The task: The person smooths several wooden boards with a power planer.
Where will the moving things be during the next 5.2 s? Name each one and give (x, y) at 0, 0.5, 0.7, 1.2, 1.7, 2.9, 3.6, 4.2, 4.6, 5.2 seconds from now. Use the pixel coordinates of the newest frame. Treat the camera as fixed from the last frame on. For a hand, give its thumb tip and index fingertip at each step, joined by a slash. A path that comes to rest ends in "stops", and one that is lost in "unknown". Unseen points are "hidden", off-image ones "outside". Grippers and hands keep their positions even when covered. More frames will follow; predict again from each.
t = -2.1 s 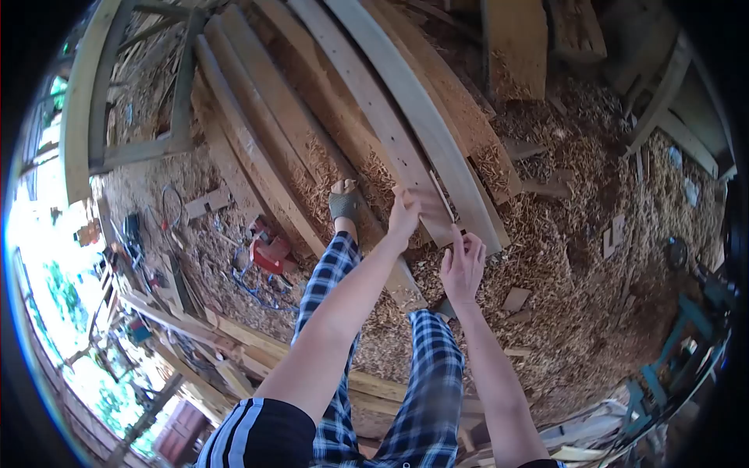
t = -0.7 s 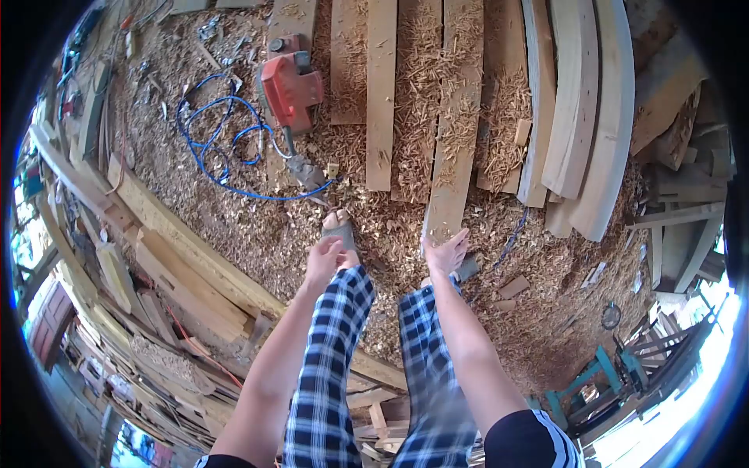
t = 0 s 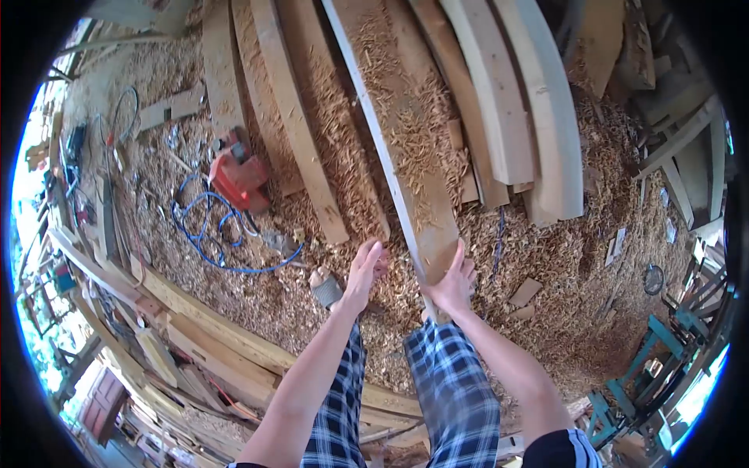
long wooden board: (384, 88) (374, 79) (376, 97) (344, 88) (363, 94) (427, 53) outside outside outside (358, 50)
left hand: (377, 245)/(379, 241) (430, 149)/(425, 154) (427, 153)/(424, 158) (414, 181)/(379, 172) (430, 182)/(389, 174) (407, 192)/(403, 192) outside outside outside/(402, 16) outside
right hand: (425, 287)/(466, 241) (473, 306)/(476, 249) (470, 294)/(473, 246) (419, 317)/(459, 268) (425, 280)/(455, 250) (544, 338)/(563, 273) (543, 406)/(582, 354) (507, 465)/(543, 438) outside/(520, 452) (478, 235)/(507, 208)

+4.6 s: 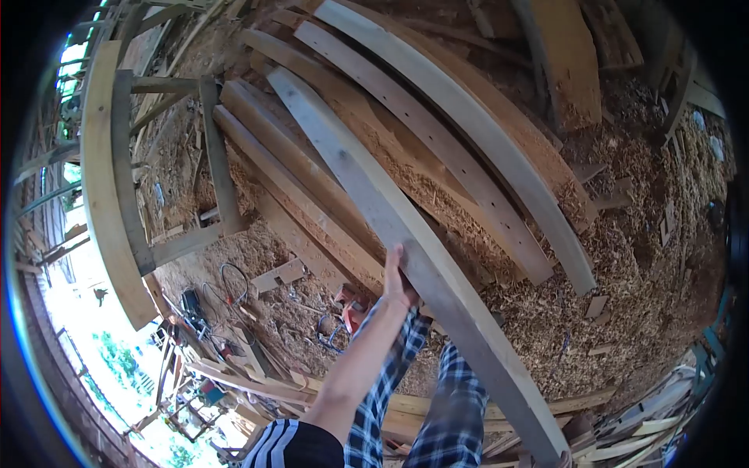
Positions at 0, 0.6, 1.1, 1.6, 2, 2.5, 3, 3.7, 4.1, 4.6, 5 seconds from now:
long wooden board: (400, 228) (412, 193) (409, 191) (395, 183) (392, 195) (378, 198) (374, 195) (389, 225) (436, 239) (426, 240) (415, 245)
left hand: (397, 242)/(415, 239) (342, 136)/(354, 133) (354, 147)/(341, 140) (384, 161)/(348, 167) (388, 173)/(348, 172) (391, 196)/(353, 197) (390, 198)/(352, 200) (411, 228)/(378, 227) (472, 262)/(438, 259) (429, 233)/(393, 231) (463, 301)/(436, 283)
right hand: (546, 460)/(563, 447) (522, 323)/(536, 302) (511, 296)/(522, 275) (504, 298)/(514, 275) (487, 308)/(498, 285) (487, 318)/(496, 295) (487, 319)/(496, 297) (497, 344)/(506, 325) (541, 354)/(550, 339) (510, 347)/(521, 333) (506, 354)/(516, 334)

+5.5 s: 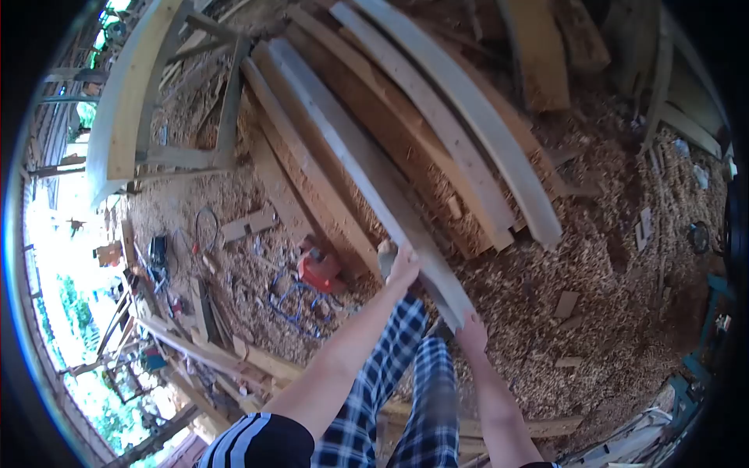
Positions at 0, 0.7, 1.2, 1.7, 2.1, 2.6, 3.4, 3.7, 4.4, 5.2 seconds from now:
long wooden board: (365, 170) (386, 191) (391, 192) (400, 192) (375, 171) (377, 180) stops
red power planer: (318, 267) (318, 267) (318, 267) (318, 267) (318, 267) (318, 267) (318, 267) (315, 270) (359, 311) (459, 312)
blue power cord: (293, 302) (293, 302) (293, 302) (293, 302) (293, 302) (293, 302) (293, 302) (294, 311) (264, 338) (290, 315)
left hand: (422, 259)/(403, 241) (400, 192)/(367, 190) (442, 255)/(412, 246) (456, 252)/(422, 244) (388, 174)/(357, 171) (390, 198)/(357, 190) (314, 333)/(299, 327) (303, 316)/(286, 314) (234, 332)/(235, 328) (260, 305)/(272, 306)
right hand: (458, 333)/(466, 313) (448, 307)/(458, 284) (490, 370)/(498, 350) (516, 377)/(524, 361) (449, 294)/(458, 273) (441, 293)/(454, 268) (318, 297)/(320, 281) (311, 281)/(317, 275) (358, 325)/(368, 312) (462, 336)/(468, 334)

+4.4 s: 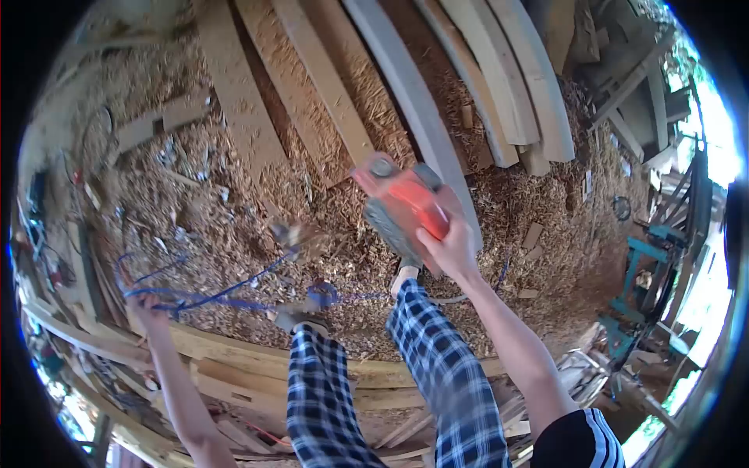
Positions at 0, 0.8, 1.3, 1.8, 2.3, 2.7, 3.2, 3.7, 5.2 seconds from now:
red power planer: (407, 208) (489, 222) (478, 205) (434, 91) outside (376, 1) (432, 94) outside outside
blue power cord: (187, 295) (341, 205) (338, 214) (251, 121) (215, 41) (218, 114) (216, 129) (243, 66) (248, 11)
left hand: (135, 292)/(136, 285) (208, 209)/(234, 210) (239, 230)/(249, 244) (179, 154)/(190, 163) (172, 71)/(179, 78) (176, 109)/(184, 108) (214, 104)/(212, 123) (382, 9)/(377, 3) outside
right hand: (420, 227)/(428, 207) (494, 250)/(498, 247) (483, 233)/(487, 232) (440, 108)/(445, 110) outside outside (431, 100)/(439, 100) outside/(385, 1) outside

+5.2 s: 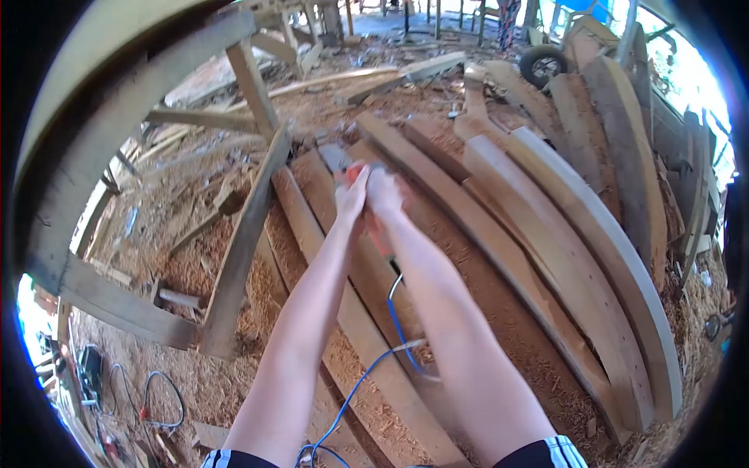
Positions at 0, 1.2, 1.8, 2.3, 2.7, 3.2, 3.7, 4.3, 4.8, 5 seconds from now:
red power planer: (365, 193) outside outside (557, 451) (539, 422) outside outside (540, 432) (568, 467) outside
blue power cord: (345, 404) outside outside outside outside outside outside outside outside outside
left hand: (366, 166)/(365, 164) outside unknown
right hand: (369, 173)/(370, 182) outside outside outside/(565, 467) (542, 434)/(543, 429) outside unknown

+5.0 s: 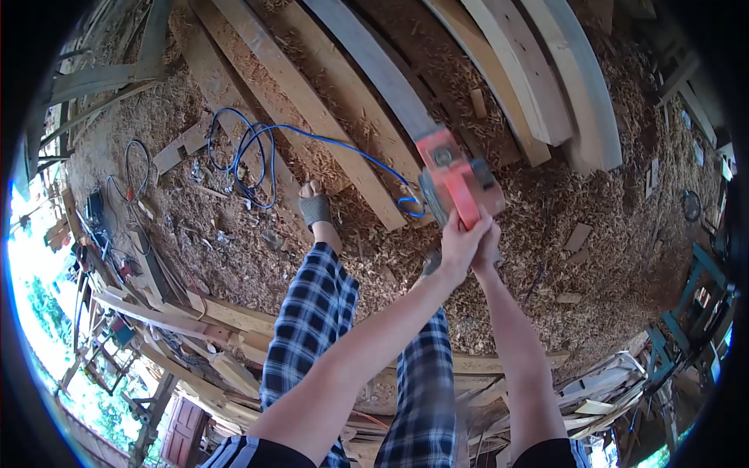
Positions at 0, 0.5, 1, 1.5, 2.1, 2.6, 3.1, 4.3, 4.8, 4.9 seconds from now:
red power planer: (459, 185) (444, 155) outside outside (390, 78) (361, 32) outside outside (418, 122) (440, 159)
blue power cord: (248, 154) (241, 141) (195, 91) (217, 91) (220, 120) (208, 85) outside (194, 65) (231, 85) (243, 101)
left hand: (488, 218)/(475, 211) (477, 189)/(468, 184) outside outside (423, 97)/(416, 107) (384, 26)/(373, 41) outside outside (447, 143)/(442, 149) (470, 182)/(464, 186)
right hand: (457, 208)/(464, 205) (449, 188)/(455, 186) outside outside (387, 105)/(391, 98) (376, 64)/(378, 58) outside outside (430, 159)/(428, 150) (451, 200)/(450, 190)

